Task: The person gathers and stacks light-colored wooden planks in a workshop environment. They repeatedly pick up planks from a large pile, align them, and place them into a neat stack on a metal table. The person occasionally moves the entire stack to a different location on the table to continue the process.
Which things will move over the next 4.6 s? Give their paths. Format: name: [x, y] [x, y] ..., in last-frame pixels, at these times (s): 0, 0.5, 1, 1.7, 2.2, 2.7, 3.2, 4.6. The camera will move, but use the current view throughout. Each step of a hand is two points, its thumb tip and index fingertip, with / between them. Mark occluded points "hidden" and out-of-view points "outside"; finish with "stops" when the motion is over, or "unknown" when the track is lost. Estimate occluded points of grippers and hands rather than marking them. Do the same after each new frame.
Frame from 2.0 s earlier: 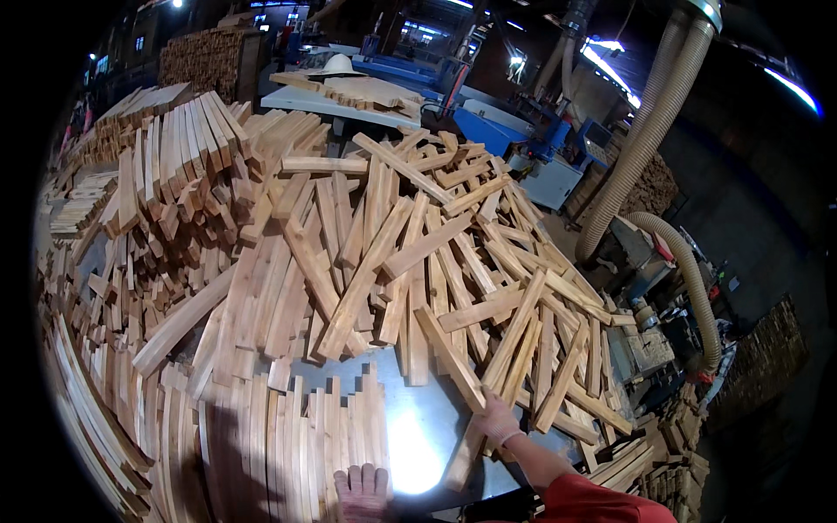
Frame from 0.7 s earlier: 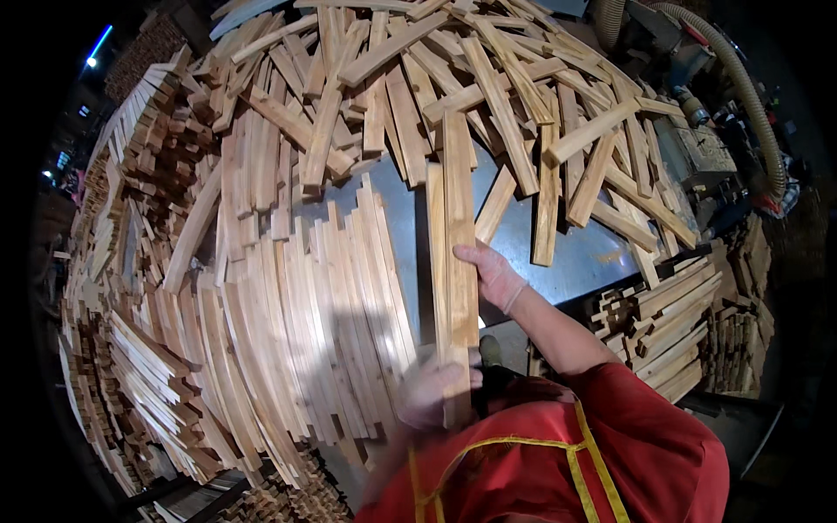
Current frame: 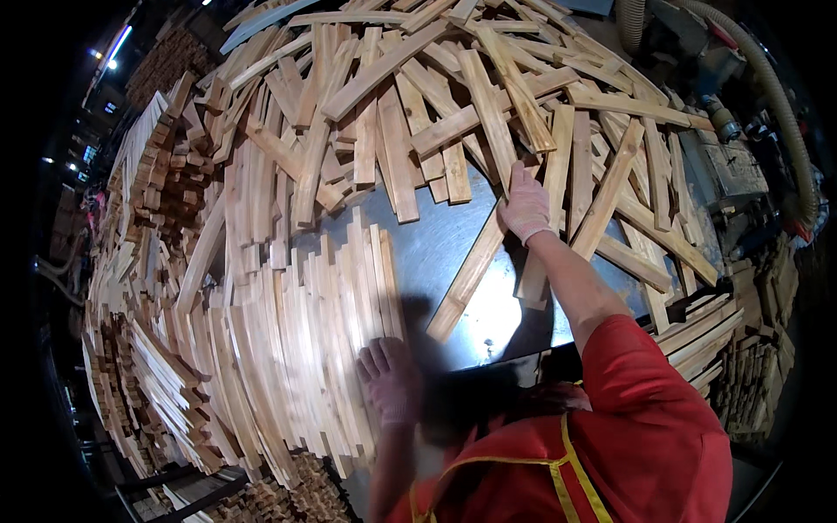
light wooden plank: [490, 124] [457, 289] hidden hidden hidden hidden hidden hidden
light wooden plank: [469, 271] [469, 271] [484, 251] [482, 261] [459, 357] [390, 306] [390, 306] hidden
yellowish wooden plank: [514, 86] [514, 86] [506, 79] [537, 80] [542, 177] [550, 220] stops
knotted yellowish plank: [567, 183] [567, 183] [567, 183] [567, 183] [567, 183] [567, 183] [450, 223] [449, 273]
left hand: [410, 366]/[383, 338] [409, 364]/[390, 337] [455, 340]/[434, 308] [467, 342]/[454, 315] [452, 447]/[436, 424] [436, 395]/[414, 378] [422, 413]/[405, 396] [443, 377]/[414, 350]
right hand: [503, 200]/[519, 168] [473, 360]/[477, 323] [511, 146]/[536, 123] [554, 186]/[547, 181] [521, 220]/[540, 184] [512, 108]/[520, 87] [460, 201]/[465, 197] [460, 336]/[458, 320]

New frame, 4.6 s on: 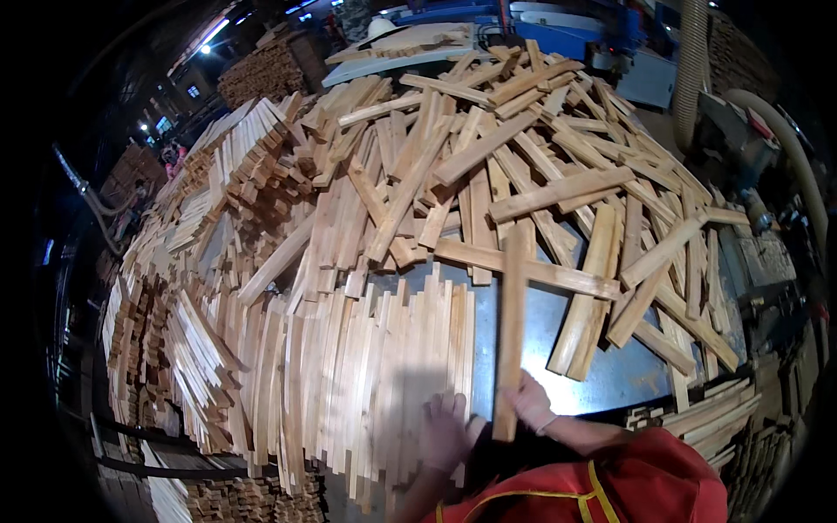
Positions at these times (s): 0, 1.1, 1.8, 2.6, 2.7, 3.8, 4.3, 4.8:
light wooden plank: [582, 290] [582, 290] [599, 298] [582, 162] [581, 148] hidden hidden hidden
long wooden plank: [526, 269] [618, 286] [625, 282] hidden hidden hidden hidden hidden
bundle of wooden planks: hidden hidden hidden hidden hidden [504, 393] [504, 363] [518, 341]
left hand: [481, 424]/[461, 395] [487, 422]/[471, 389] [496, 423]/[475, 390] [500, 421]/[487, 391] [499, 421]/[487, 392] [438, 474]/[440, 471] [486, 391]/[464, 382] [509, 361]/[468, 347]
right hand: [505, 391]/[506, 377] [583, 319]/[592, 304] [558, 344]/[564, 336] [571, 274]/[585, 254] [575, 266]/[592, 247] [514, 365]/[519, 345] [536, 342]/[533, 328] [541, 333]/[538, 315]

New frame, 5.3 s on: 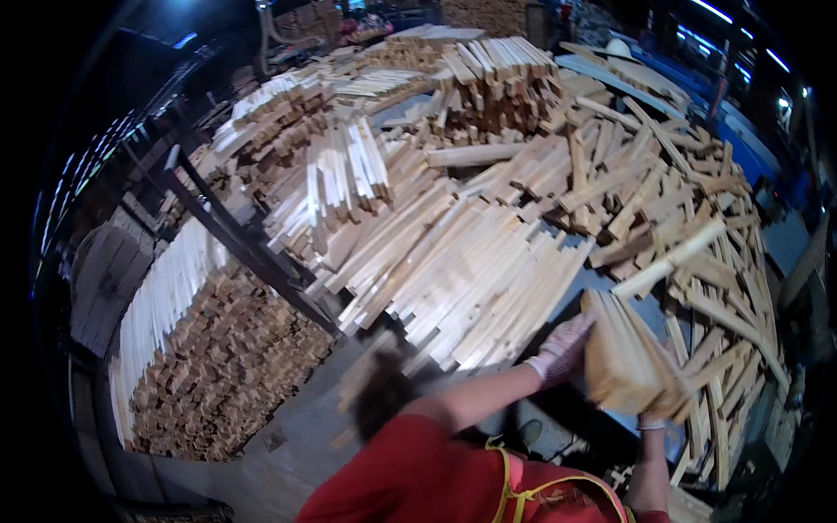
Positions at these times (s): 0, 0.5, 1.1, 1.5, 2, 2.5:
bundle of wooden planks: [628, 360] [561, 347] [585, 335] [584, 325] [559, 341] [548, 339]
tan wooden plank: hidden hidden [573, 335] [577, 330] [561, 344] [581, 355]
left hand: [591, 346]/[593, 306] [527, 323]/[535, 315] [557, 381]/[556, 368] [578, 362]/[562, 320] [549, 340]/[538, 302] [539, 347]/[534, 304]
right hand: [638, 371]/[658, 351] [583, 375]/[599, 356] [591, 346]/[596, 339] [582, 351]/[597, 341] [575, 352]/[589, 338] [565, 391]/[594, 367]

